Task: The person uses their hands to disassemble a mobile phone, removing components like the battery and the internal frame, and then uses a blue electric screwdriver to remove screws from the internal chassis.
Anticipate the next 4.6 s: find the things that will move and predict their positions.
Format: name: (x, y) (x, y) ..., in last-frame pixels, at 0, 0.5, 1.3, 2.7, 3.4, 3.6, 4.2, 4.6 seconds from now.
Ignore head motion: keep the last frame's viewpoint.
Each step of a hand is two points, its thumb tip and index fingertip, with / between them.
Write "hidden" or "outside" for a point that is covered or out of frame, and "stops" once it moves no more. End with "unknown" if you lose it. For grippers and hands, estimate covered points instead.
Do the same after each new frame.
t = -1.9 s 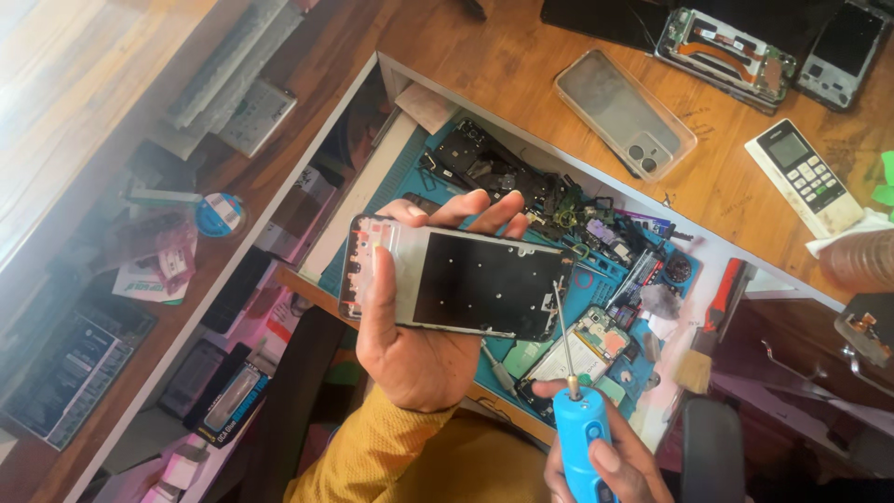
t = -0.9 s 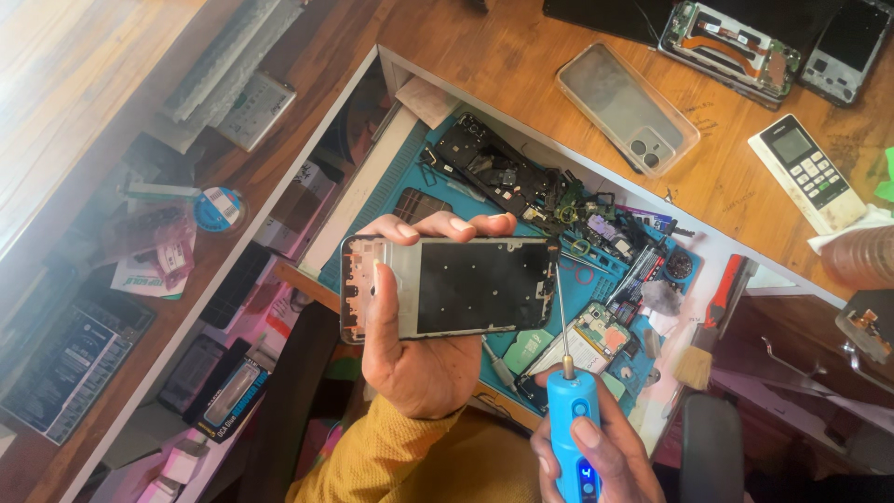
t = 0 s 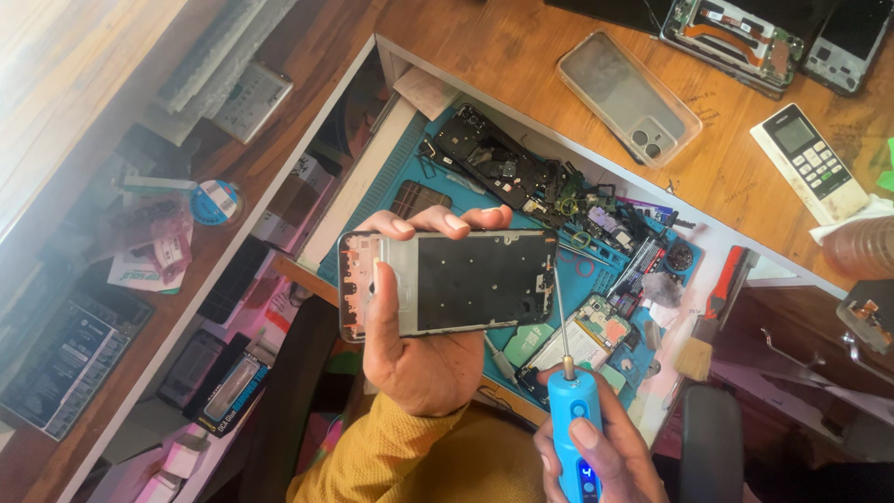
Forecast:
black and silver phone chassis: (448, 284) (452, 286) (434, 271) (436, 285) (447, 294) (452, 299) stops
blue electric screwdriver: (577, 430) (590, 418) (594, 459) (614, 433) (599, 419) (598, 416) (603, 444) (604, 444)
left hand: (380, 268)/(412, 245) (385, 262)/(421, 244) (348, 210)/(430, 223) (367, 196)/(451, 199) (397, 197)/(468, 212) (410, 200)/(481, 218) (409, 196)/(479, 223) (418, 201)/(487, 231)
right hand: (578, 422)/(548, 369) (591, 415)/(559, 367) (589, 474)/(567, 426) (598, 446)/(588, 395) (581, 431)/(575, 379) (585, 429)/(578, 379) (591, 460)/(572, 398) (594, 458)/(579, 403)

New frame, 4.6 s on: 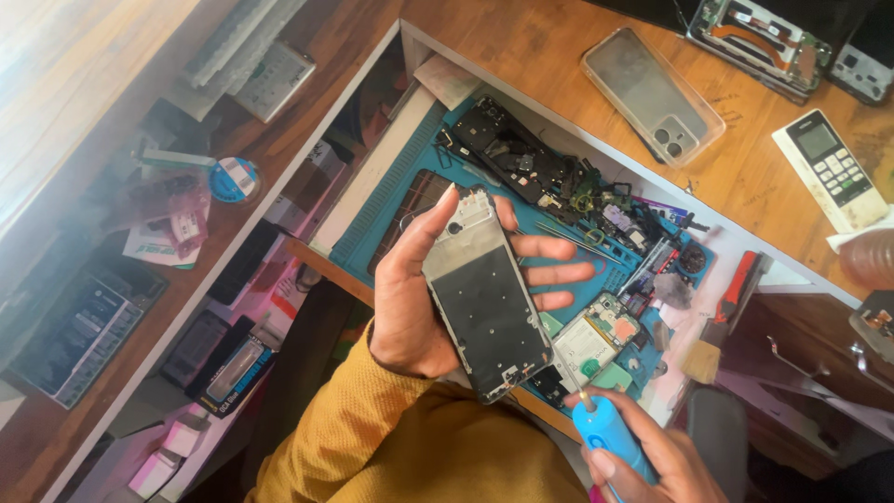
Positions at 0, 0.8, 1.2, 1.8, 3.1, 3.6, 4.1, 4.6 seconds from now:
black and silver phone chassis: (476, 295) (481, 299) (484, 300) (487, 305) (501, 320) (499, 315) (508, 326) (501, 314)
blue electric screwdriver: (610, 443) (596, 431) (592, 422) (594, 419) (594, 400) (594, 408) (596, 407) (609, 408)
left hand: (441, 191)/(511, 223) (448, 197)/(516, 221) (450, 198)/(520, 227) (460, 202)/(528, 232) (492, 227)/(570, 248) (494, 235)/(565, 245) (505, 247)/(573, 264) (529, 301)/(537, 244)
right hand: (600, 456)/(586, 402) (581, 444)/(570, 391) (575, 427)/(563, 374) (578, 423)/(561, 369) (576, 398)/(569, 349) (575, 407)/(567, 359) (581, 410)/(574, 358) (590, 420)/(594, 349)

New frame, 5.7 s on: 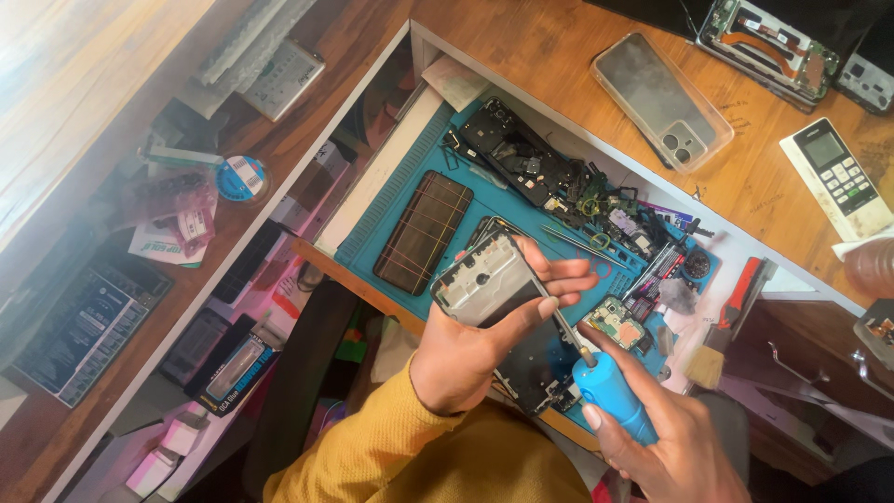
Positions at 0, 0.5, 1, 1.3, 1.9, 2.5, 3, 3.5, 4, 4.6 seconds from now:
black and silver phone chassis: (513, 326) (512, 325) (525, 331) (525, 336) (531, 338) (533, 346) (530, 341) (530, 349) (529, 363) (524, 384)
blue electric screwdriver: (613, 398) (620, 402) (614, 391) (615, 392) (608, 387) (634, 399) (626, 415) (616, 401) (624, 389) (665, 407)
left hand: (552, 305)/(545, 259) (553, 303)/(553, 256) (561, 304)/(565, 259) (564, 308)/(564, 263) (564, 307)/(572, 270) (562, 311)/(578, 266) (566, 317)/(584, 264) (562, 322)/(578, 283) (561, 334)/(586, 286) (558, 317)/(593, 295)
right hand: (595, 408)/(596, 338) (601, 414)/(599, 340) (595, 404)/(598, 331) (602, 405)/(600, 327) (587, 399)/(595, 325) (609, 415)/(613, 340) (607, 430)/(608, 353) (596, 414)/(605, 340) (607, 398)/(626, 330) (638, 424)/(641, 339)

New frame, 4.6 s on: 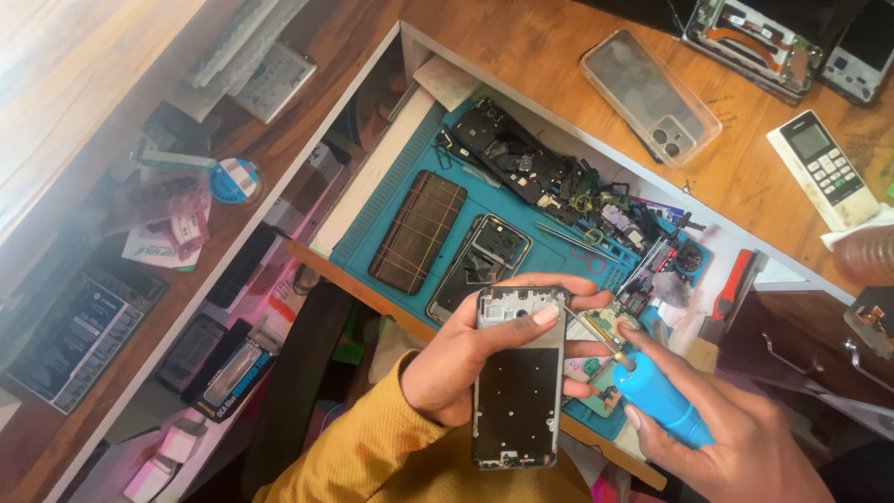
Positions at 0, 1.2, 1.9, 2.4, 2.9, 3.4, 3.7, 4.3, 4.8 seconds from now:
black and silver phone chassis: (518, 377) (517, 378) (514, 382) (509, 387) (504, 387) (506, 388) (511, 391) (504, 385) (505, 397)
blue electric screwdriver: (659, 398) (652, 396) (660, 392) (678, 357) (684, 350) (675, 356) (667, 354) (683, 347) (682, 330)
left hand: (550, 310)/(584, 289) (546, 310)/(579, 293) (544, 313)/(576, 302) (547, 325)/(586, 305) (539, 322)/(578, 299) (540, 321)/(578, 298) (546, 324)/(586, 304) (542, 323)/(582, 300) (547, 333)/(587, 309)
right hand: (633, 416)/(635, 332) (631, 415)/(639, 333) (639, 413)/(644, 334) (659, 396)/(648, 303) (668, 393)/(651, 295) (659, 395)/(647, 303) (652, 397)/(634, 300) (671, 391)/(647, 296) (681, 369)/(636, 291)

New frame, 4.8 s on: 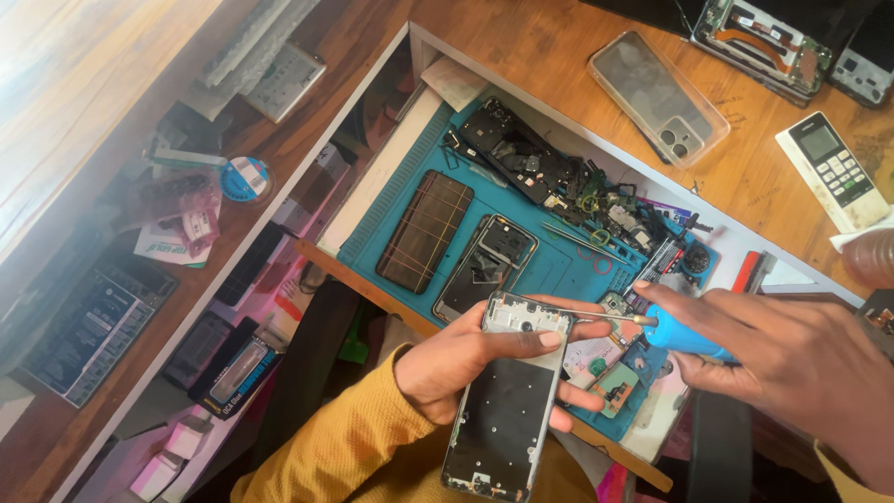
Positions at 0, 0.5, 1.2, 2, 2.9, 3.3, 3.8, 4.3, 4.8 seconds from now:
black and silver phone chassis: (510, 398) (509, 427) (507, 414) (462, 331) (409, 266) (415, 279) (401, 332) (404, 338) (390, 333)
blue electric screwdriver: (689, 334) (718, 298) (605, 351) (594, 354) (553, 452) (556, 440) (545, 448) (548, 441) (571, 443)
left hand: (553, 335)/(593, 312) (575, 388)/(620, 338) (521, 270)/(569, 263) (524, 328)/(482, 207) (399, 276)/(452, 200) (407, 289)/(452, 223) (423, 340)/(425, 250) (424, 353)/(420, 258) (405, 353)/(402, 255)
right hand: (688, 373)/(642, 294) (684, 323)/(674, 263) (584, 375)/(569, 298) (572, 342)/(588, 287) (550, 468)/(513, 406) (549, 452)/(518, 390) (536, 460)/(508, 400) (539, 453)/(511, 389) (558, 462)/(530, 390)

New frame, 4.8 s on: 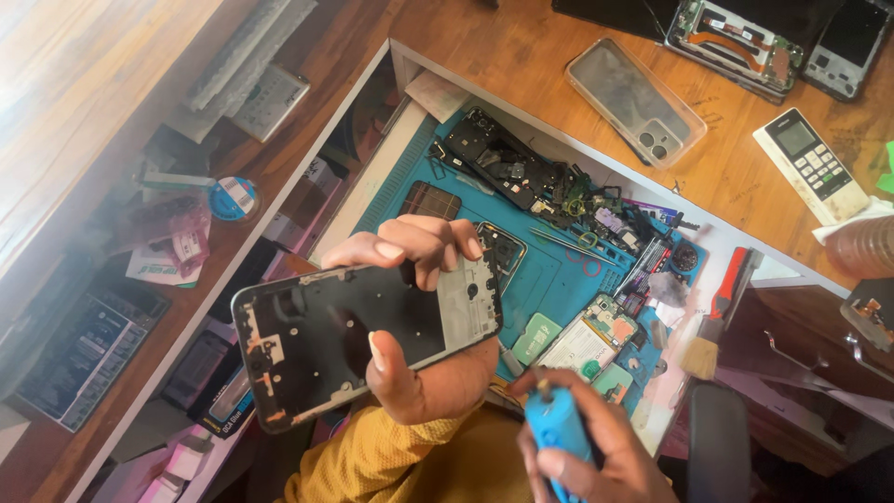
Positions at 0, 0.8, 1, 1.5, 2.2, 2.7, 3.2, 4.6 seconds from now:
black and silver phone chassis: (369, 333) (383, 291) (384, 290) (388, 291) (391, 309) (402, 295) (402, 265) (446, 254)
blue electric screwdriver: (560, 440) (557, 442) (560, 448) (558, 442) (547, 435) (565, 422) (594, 417) (615, 414)
left hand: (382, 351)/(380, 257) (370, 300)/(411, 240) (370, 300)/(413, 247) (373, 302)/(418, 243) (380, 324)/(426, 255) (382, 308)/(440, 263) (374, 247)/(445, 229) (421, 208)/(509, 209)
right hand: (547, 459)/(519, 389) (542, 461)/(516, 401) (548, 471)/(518, 413) (549, 459)/(521, 395) (532, 447)/(513, 386) (548, 429)/(526, 372) (572, 426)/(562, 359) (591, 435)/(571, 369)

